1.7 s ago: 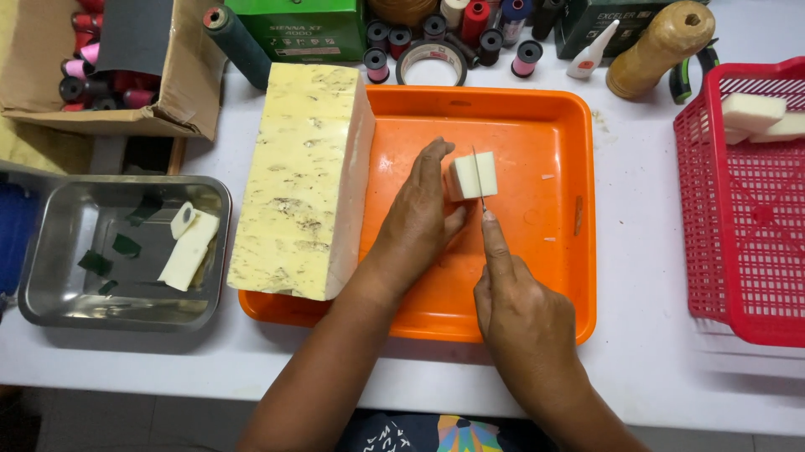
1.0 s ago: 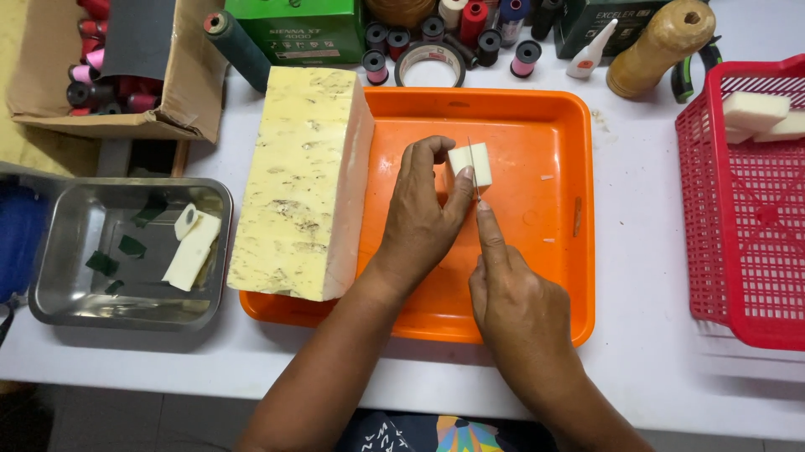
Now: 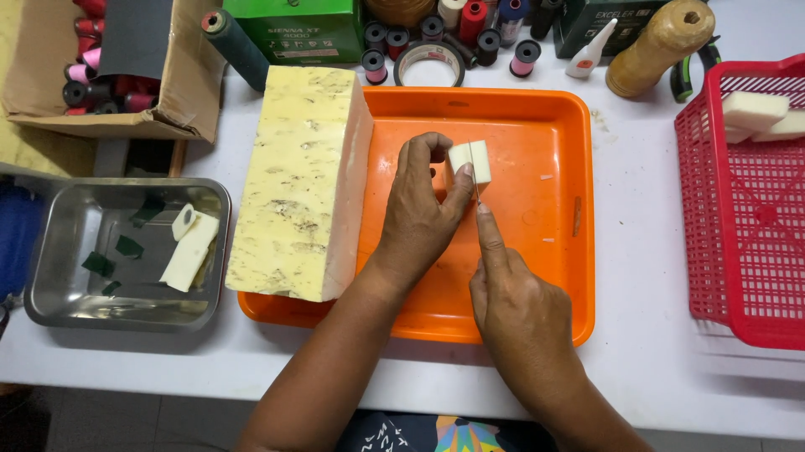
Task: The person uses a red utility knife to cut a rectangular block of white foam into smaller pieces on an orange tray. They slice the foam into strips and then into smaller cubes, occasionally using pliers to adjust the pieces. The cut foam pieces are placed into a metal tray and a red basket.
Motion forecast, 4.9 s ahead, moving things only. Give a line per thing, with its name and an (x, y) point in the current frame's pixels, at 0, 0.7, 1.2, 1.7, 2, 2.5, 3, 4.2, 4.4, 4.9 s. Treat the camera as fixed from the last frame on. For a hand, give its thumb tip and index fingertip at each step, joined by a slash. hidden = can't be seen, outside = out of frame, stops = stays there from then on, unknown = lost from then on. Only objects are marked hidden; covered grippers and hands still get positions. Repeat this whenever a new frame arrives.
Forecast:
red utility knife: (479, 201) (480, 199) (487, 210) (495, 211) (490, 210) (525, 206) (513, 215) (465, 207) stops
white foam block with a curved nick: (468, 164) (469, 164) (468, 160) (471, 159) (474, 158) (477, 159) (466, 182) stops
left hand: (466, 168)/(451, 149) (451, 157)/(447, 145) (471, 192)/(443, 133) (480, 186)/(463, 149) (475, 179)/(462, 138) (471, 190)/(465, 138) (467, 213)/(456, 147) (435, 217)/(428, 177) stops
right hand: (486, 267)/(484, 211) (485, 265)/(484, 210) (494, 257)/(491, 197) (498, 257)/(499, 193) (499, 259)/(494, 201) (524, 255)/(531, 190) (516, 262)/(520, 202) (477, 264)/(466, 212) stops

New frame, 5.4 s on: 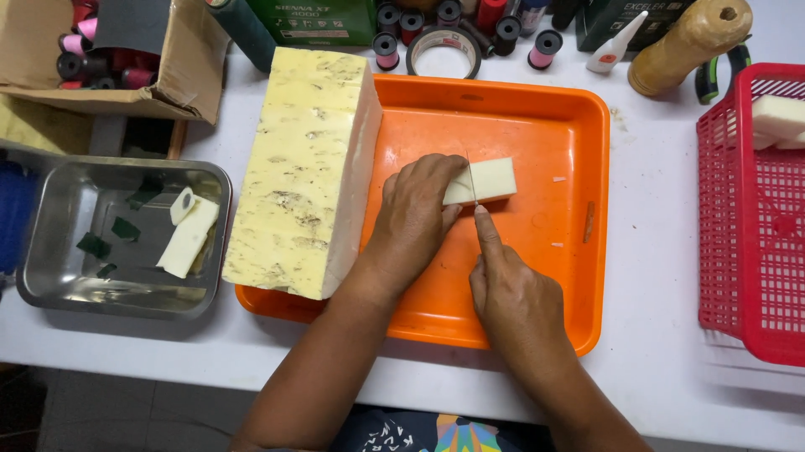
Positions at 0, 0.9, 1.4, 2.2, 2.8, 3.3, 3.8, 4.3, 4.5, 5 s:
red utility knife: (478, 205) (478, 206) (478, 206) (475, 206) (476, 210) (475, 209) (475, 212) (475, 216) (475, 212) (477, 221)
left hand: (457, 211)/(465, 167) (445, 211)/(446, 156) (454, 211)/(468, 172) (449, 213)/(463, 171) (451, 214)/(458, 172) stops
right hand: (487, 263)/(481, 210) (490, 262)/(481, 212) (492, 260)/(480, 212) (490, 261)/(477, 212) (491, 266)/(478, 217) (490, 264)/(478, 214) (485, 266)/(475, 217) (489, 269)/(478, 226) (490, 263)/(477, 223) (486, 270)/(478, 232)

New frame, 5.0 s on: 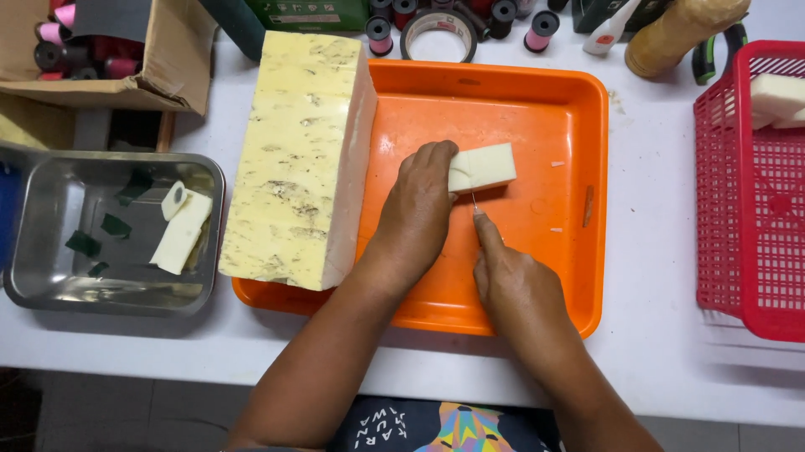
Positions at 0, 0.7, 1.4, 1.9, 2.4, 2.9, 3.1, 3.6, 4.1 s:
red utility knife: (477, 208) (472, 205) (525, 221) (572, 221) (553, 220) (550, 217) (509, 217) (488, 205) (550, 212)
white foam block with a curved nick: (477, 168) (459, 183) (436, 163) (421, 156) stops
left hand: (450, 199)/(455, 158) (449, 205)/(453, 163) (436, 205)/(416, 131) (478, 193)/(477, 163) (474, 193)/(478, 122) (473, 204)/(463, 136) (470, 203)/(457, 138) (477, 204)/(470, 157) (477, 199)/(484, 146)
right hand: (487, 257)/(478, 220) (491, 252)/(477, 218) (528, 266)/(526, 208) (568, 261)/(586, 201) (554, 256)/(559, 210) (550, 256)/(559, 207) (511, 258)/(510, 205) (497, 257)/(490, 210) (548, 251)/(553, 199)

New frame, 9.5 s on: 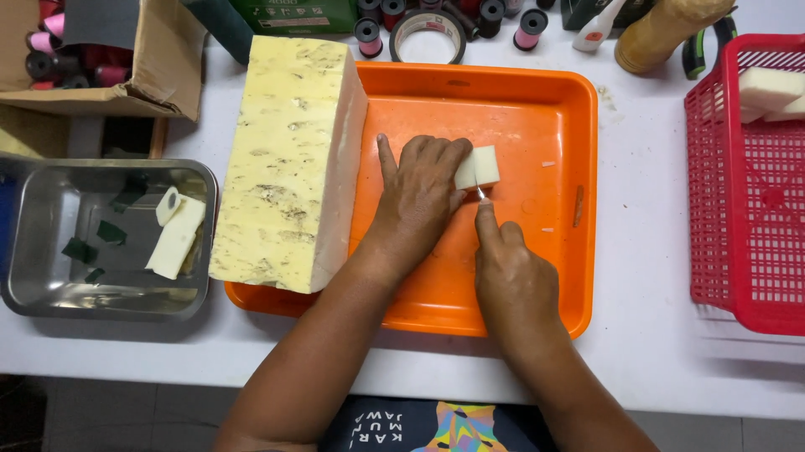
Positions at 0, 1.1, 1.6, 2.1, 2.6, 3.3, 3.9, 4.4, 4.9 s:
red utility knife: (482, 197) (485, 207) (483, 203) (483, 208) (482, 206) (494, 212) (506, 209) (567, 185) (635, 174)
small white foam piece: (475, 168) (476, 170) (477, 169) (478, 170) (477, 169) (471, 162) (473, 155) (466, 147) (489, 162)
left hand: (461, 196)/(468, 151) (459, 200)/(460, 157) (459, 200)/(460, 157) (460, 198)/(457, 156) (461, 199)/(458, 156) (469, 191)/(464, 148) (476, 186)/(459, 139) (460, 178)/(450, 132) (532, 176)/(468, 135)
right hand: (490, 241)/(485, 209) (494, 254)/(490, 220) (491, 248)/(485, 215) (495, 252)/(490, 222) (492, 247)/(485, 224) (499, 243)/(498, 209) (510, 242)/(509, 205) (561, 222)/(563, 198) (626, 212)/(631, 192)

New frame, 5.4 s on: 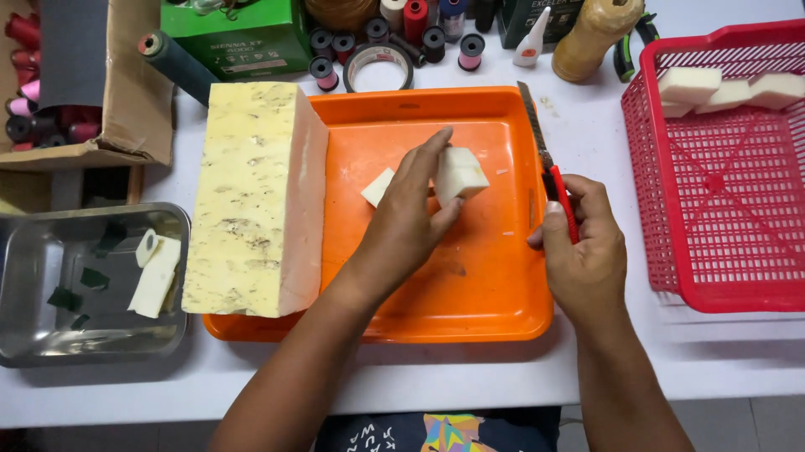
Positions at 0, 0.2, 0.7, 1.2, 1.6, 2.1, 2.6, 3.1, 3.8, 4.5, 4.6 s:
red utility knife: (551, 172) (543, 183) (515, 180) (540, 178) (529, 171) (508, 165) (503, 177) (501, 181) (499, 181) (508, 187) (502, 189)
small white foam piece: (455, 164) (441, 178) (420, 200) (399, 202) (384, 200) (399, 217) (383, 215) (361, 213) stops
small white foam piece with a yellow spot: (465, 182) (462, 199) (479, 202) (494, 212) (489, 207) (472, 196) (462, 210) (451, 206) (438, 205) (425, 201) (429, 202)
left hand: (459, 204)/(449, 128) (456, 228)/(445, 158) (455, 232)/(436, 182) (440, 231)/(419, 167) (433, 219)/(414, 162) (421, 242)/(413, 191) (458, 241)/(440, 192) (434, 234)/(435, 186) (434, 220)/(428, 193) (425, 217)/(416, 188) (427, 219)/(417, 190)
right hand: (554, 206)/(547, 185) (525, 212)/(520, 201) (481, 222)/(485, 183) (515, 215)/(495, 178) (510, 198)/(481, 187) (497, 179)/(470, 192) (487, 199)/(468, 204) (470, 222)/(461, 198) (473, 216)/(467, 195) (473, 217)/(466, 220) (470, 220)/(464, 199)

